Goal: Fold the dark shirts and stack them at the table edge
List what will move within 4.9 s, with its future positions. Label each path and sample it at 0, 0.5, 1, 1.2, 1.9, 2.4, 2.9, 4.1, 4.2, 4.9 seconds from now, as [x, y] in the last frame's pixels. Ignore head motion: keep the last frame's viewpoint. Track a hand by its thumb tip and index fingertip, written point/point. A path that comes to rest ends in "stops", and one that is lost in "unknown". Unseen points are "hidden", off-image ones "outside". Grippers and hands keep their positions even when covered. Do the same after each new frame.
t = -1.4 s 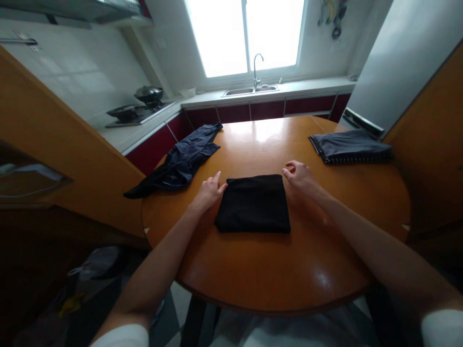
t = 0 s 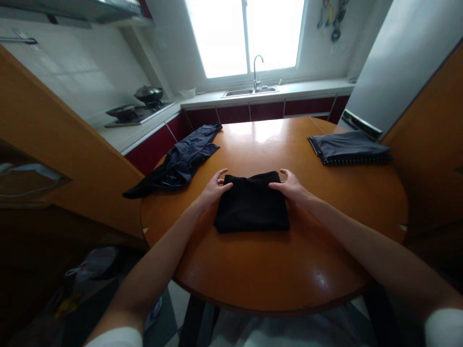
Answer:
folded black shirt: [252, 203] [256, 197] [270, 178] [295, 159] [394, 131] [379, 115] [349, 137] [345, 144] stops
left hand: [233, 184]/[229, 171] [228, 181]/[232, 179] [237, 172]/[237, 161] [255, 162]/[255, 148] [350, 140]/[356, 106] [343, 121]/[344, 87] [326, 137]/[322, 119] [317, 134]/[324, 127] [307, 136]/[314, 128] [250, 165]/[251, 159]
right hand: [269, 185]/[279, 170] [273, 178]/[282, 163] [291, 163]/[301, 144] [320, 153]/[343, 128] [431, 113]/outside [408, 89]/[429, 67] [357, 123]/[362, 119] [315, 157]/[319, 150] [301, 167]/[302, 158] [269, 164]/[272, 158]

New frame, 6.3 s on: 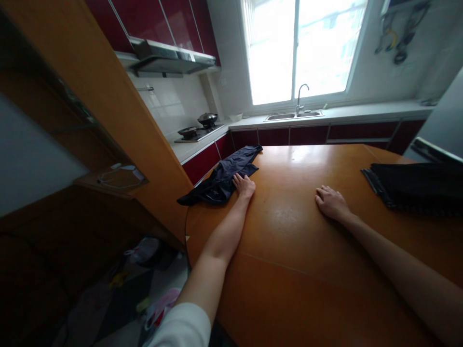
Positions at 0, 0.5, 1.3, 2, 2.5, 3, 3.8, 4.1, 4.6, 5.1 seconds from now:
navy button-up shirt: [229, 175] [230, 176] [265, 183] [273, 181] [304, 192] [301, 204] [294, 212] [295, 216] stops
left hand: [250, 182]/[244, 177] [254, 176]/[249, 167] [316, 214]/[319, 209] [297, 186]/[296, 189] [282, 188]/[282, 184] [281, 206]/[282, 197] [290, 217]/[290, 204] [281, 218]/[281, 212] [244, 209]/[257, 194] [277, 205]/[281, 196]
right hand: [316, 196]/[316, 191] [316, 196]/[316, 190] [315, 190]/[310, 184] [330, 194]/[325, 192] [374, 211]/[372, 212] [376, 245]/[375, 251] [354, 221]/[348, 220] [367, 228]/[360, 229] [367, 226]/[360, 226] [386, 240]/[384, 233]

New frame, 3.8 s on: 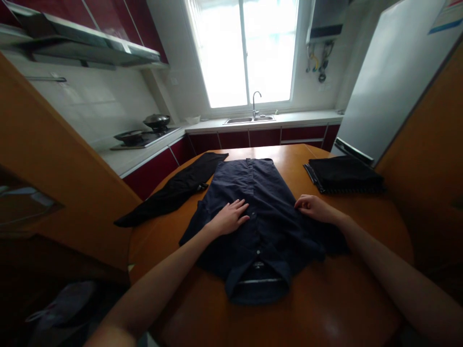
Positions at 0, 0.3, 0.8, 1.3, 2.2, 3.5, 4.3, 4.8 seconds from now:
left hand: [249, 218]/[250, 205] [240, 221]/[241, 215] [203, 220]/[217, 201] [236, 209]/[240, 199] [243, 221]/[244, 210] [247, 216]/[249, 205] stops
right hand: [300, 211]/[296, 211] [308, 214]/[304, 217] [309, 213]/[305, 214] [321, 222]/[320, 216] [326, 220]/[329, 220] [262, 177]/[259, 178] [288, 164]/[290, 163] unknown

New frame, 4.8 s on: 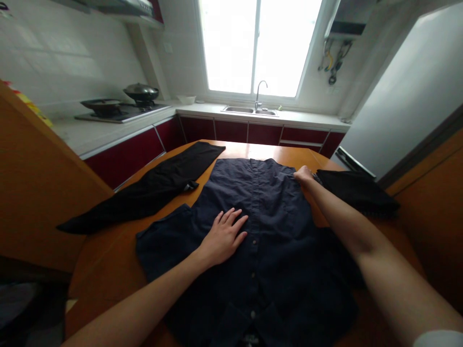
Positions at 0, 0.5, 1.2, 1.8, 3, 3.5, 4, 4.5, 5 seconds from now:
navy button-up shirt: [255, 230] [255, 229] [255, 230] [256, 234] [261, 252] [256, 239] stops
left hand: [245, 233]/[248, 217] [245, 233]/[248, 217] [245, 233]/[248, 218] [243, 233]/[247, 220] [166, 318]/[176, 308] [264, 226]/[264, 208] [259, 190]/[259, 181] [255, 175]/[256, 168] [244, 171]/[245, 164]

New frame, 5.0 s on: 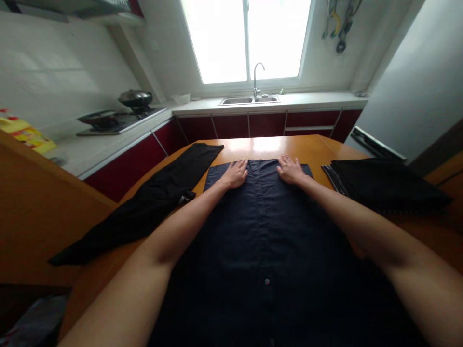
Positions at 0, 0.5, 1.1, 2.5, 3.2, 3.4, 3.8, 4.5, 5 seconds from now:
left hand: [246, 171]/[246, 162] [255, 170]/[255, 161] [256, 168]/[253, 160] [254, 169]/[253, 161] [250, 183]/[247, 173] [234, 180]/[229, 173] [238, 206]/[234, 194] [228, 238]/[223, 218] outside
right hand: [276, 168]/[277, 160] [258, 169]/[258, 161] [281, 163]/[283, 157] [263, 178]/[263, 168] [267, 177]/[265, 169] [279, 180]/[275, 175] [271, 207]/[273, 194] [303, 231]/[304, 212] outside

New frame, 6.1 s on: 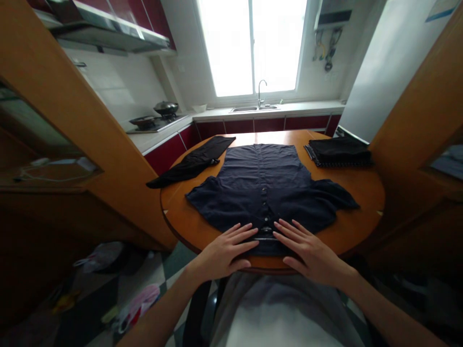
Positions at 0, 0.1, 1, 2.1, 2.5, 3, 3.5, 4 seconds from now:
left hand: [250, 265]/[263, 243] [251, 266]/[262, 244] [250, 249]/[257, 241] [196, 203]/[190, 194] [197, 200]/[197, 195] [227, 183]/[233, 178] [220, 177]/[219, 180] [215, 182]/[217, 181]
right hand: [286, 257]/[273, 233] [285, 258]/[272, 235] [284, 250]/[275, 234] [292, 239]/[283, 231] [266, 198]/[259, 198] [240, 170]/[237, 173] [241, 187]/[239, 180] [241, 188]/[238, 186]

